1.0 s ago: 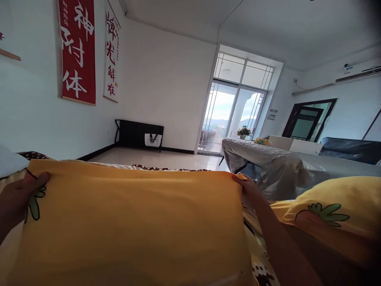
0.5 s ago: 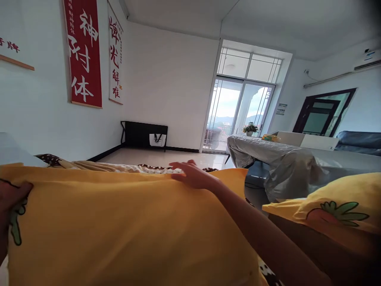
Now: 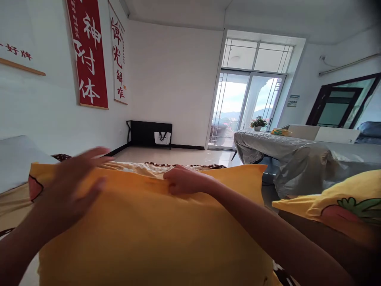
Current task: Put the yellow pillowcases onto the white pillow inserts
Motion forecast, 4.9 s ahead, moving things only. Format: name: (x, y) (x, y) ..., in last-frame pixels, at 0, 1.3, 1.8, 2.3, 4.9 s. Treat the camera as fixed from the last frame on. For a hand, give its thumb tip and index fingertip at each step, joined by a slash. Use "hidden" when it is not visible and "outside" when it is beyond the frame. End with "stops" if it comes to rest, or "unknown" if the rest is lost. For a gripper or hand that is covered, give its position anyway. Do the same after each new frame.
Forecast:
pillow in yellow "Hi" pillowcase: (155, 234) (156, 242) (161, 246) (164, 249) (170, 232)
left hand: (102, 179)/(106, 157) (151, 195)/(143, 203) (161, 189)/(163, 192) (168, 210)/(162, 208) (161, 192)/(160, 189)
right hand: (175, 187)/(177, 185) (172, 179)/(176, 186) (174, 185)/(176, 193) (176, 203)/(179, 205) unknown

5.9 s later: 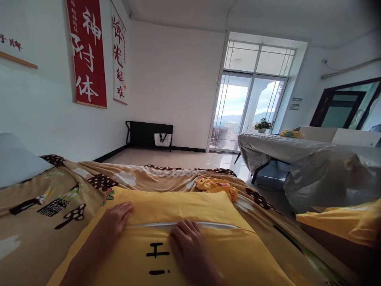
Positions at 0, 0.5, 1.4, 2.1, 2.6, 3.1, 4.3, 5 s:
pillow in yellow "Hi" pillowcase: (164, 250) (169, 252) (170, 256) (180, 254) (186, 248) (183, 252) stops
left hand: (131, 213)/(135, 209) (155, 235)/(162, 233) (150, 246)/(153, 256) (149, 250)/(157, 256) (172, 250)/(182, 245) (226, 234)/(228, 236) (230, 235)/(230, 237) (235, 240)/(240, 240)
right hand: (173, 236)/(172, 243) (186, 232)/(180, 234) (197, 245)/(193, 258) (236, 242)/(226, 246) (246, 235)/(239, 237) (246, 235)/(242, 240) (251, 233)/(247, 236) (251, 231)/(250, 237)

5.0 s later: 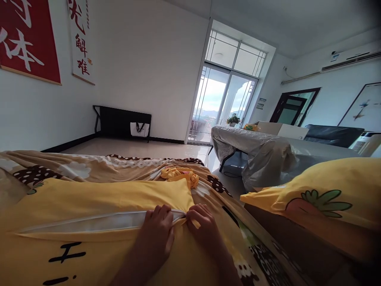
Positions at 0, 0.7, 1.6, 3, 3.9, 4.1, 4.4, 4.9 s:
left hand: (169, 226)/(176, 225) (177, 230)/(188, 222) (177, 222)/(182, 226) (175, 223)/(183, 228) (176, 222)/(179, 230) (176, 222)/(180, 230) (176, 223)/(179, 232) (174, 227)/(183, 235)
right hand: (188, 215)/(186, 221) (188, 214)/(186, 222) (184, 220)/(183, 230) (181, 220)/(181, 226) (182, 222)/(182, 229) (183, 223)/(183, 230) (184, 225)/(184, 232) (186, 228)/(182, 230)

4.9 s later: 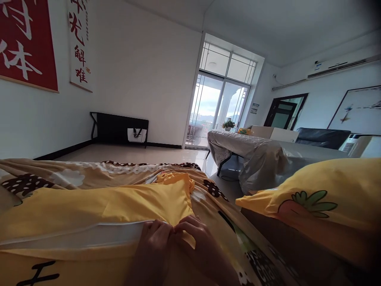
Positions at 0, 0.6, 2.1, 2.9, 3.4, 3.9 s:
pillow in yellow "Hi" pillowcase: (95, 257) (95, 255) (99, 257) (83, 252) (82, 256) (85, 254)
left hand: (166, 233)/(174, 241) (158, 224)/(163, 233) (147, 226)/(153, 233) (112, 230)/(119, 236) (107, 235)/(116, 243) (95, 231)/(102, 239)
right hand: (178, 234)/(174, 236) (180, 231)/(181, 241) (160, 229)/(158, 238) (160, 229)/(155, 232) (130, 230)/(123, 240) (120, 232)/(113, 241)

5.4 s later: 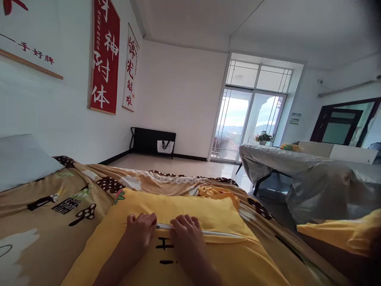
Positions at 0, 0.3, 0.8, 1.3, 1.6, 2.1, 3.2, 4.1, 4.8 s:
left hand: (152, 222)/(156, 230) (152, 222)/(157, 230) (152, 222)/(156, 230) (147, 223)/(148, 231) (148, 222)/(148, 230) (149, 220)/(147, 232) (124, 223)/(124, 231) (110, 221)/(112, 228) (109, 220)/(112, 226)
right hand: (177, 228)/(171, 229) (161, 229)/(156, 227) (159, 230)/(155, 235) (159, 229)/(153, 235) (154, 232)/(151, 232) (151, 236)/(147, 234) (151, 244)/(144, 244) (149, 248)/(143, 247) (155, 235)/(151, 239)

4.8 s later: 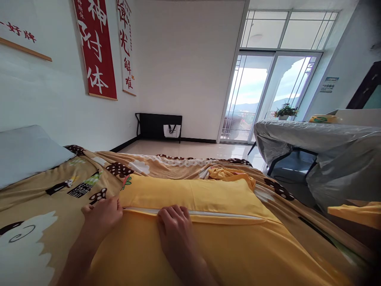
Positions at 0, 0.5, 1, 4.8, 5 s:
pillow in yellow "Hi" pillowcase: (189, 233) (189, 231) (187, 231) (197, 259) (202, 270)
left hand: (114, 206)/(118, 211) (142, 211)/(141, 213) (147, 205)/(139, 212) (94, 267)/(88, 238) (163, 235)/(169, 205)
right hand: (163, 220)/(159, 224) (178, 208)/(173, 211) (174, 207)/(171, 211) outside/(324, 276) (241, 231)/(237, 208)

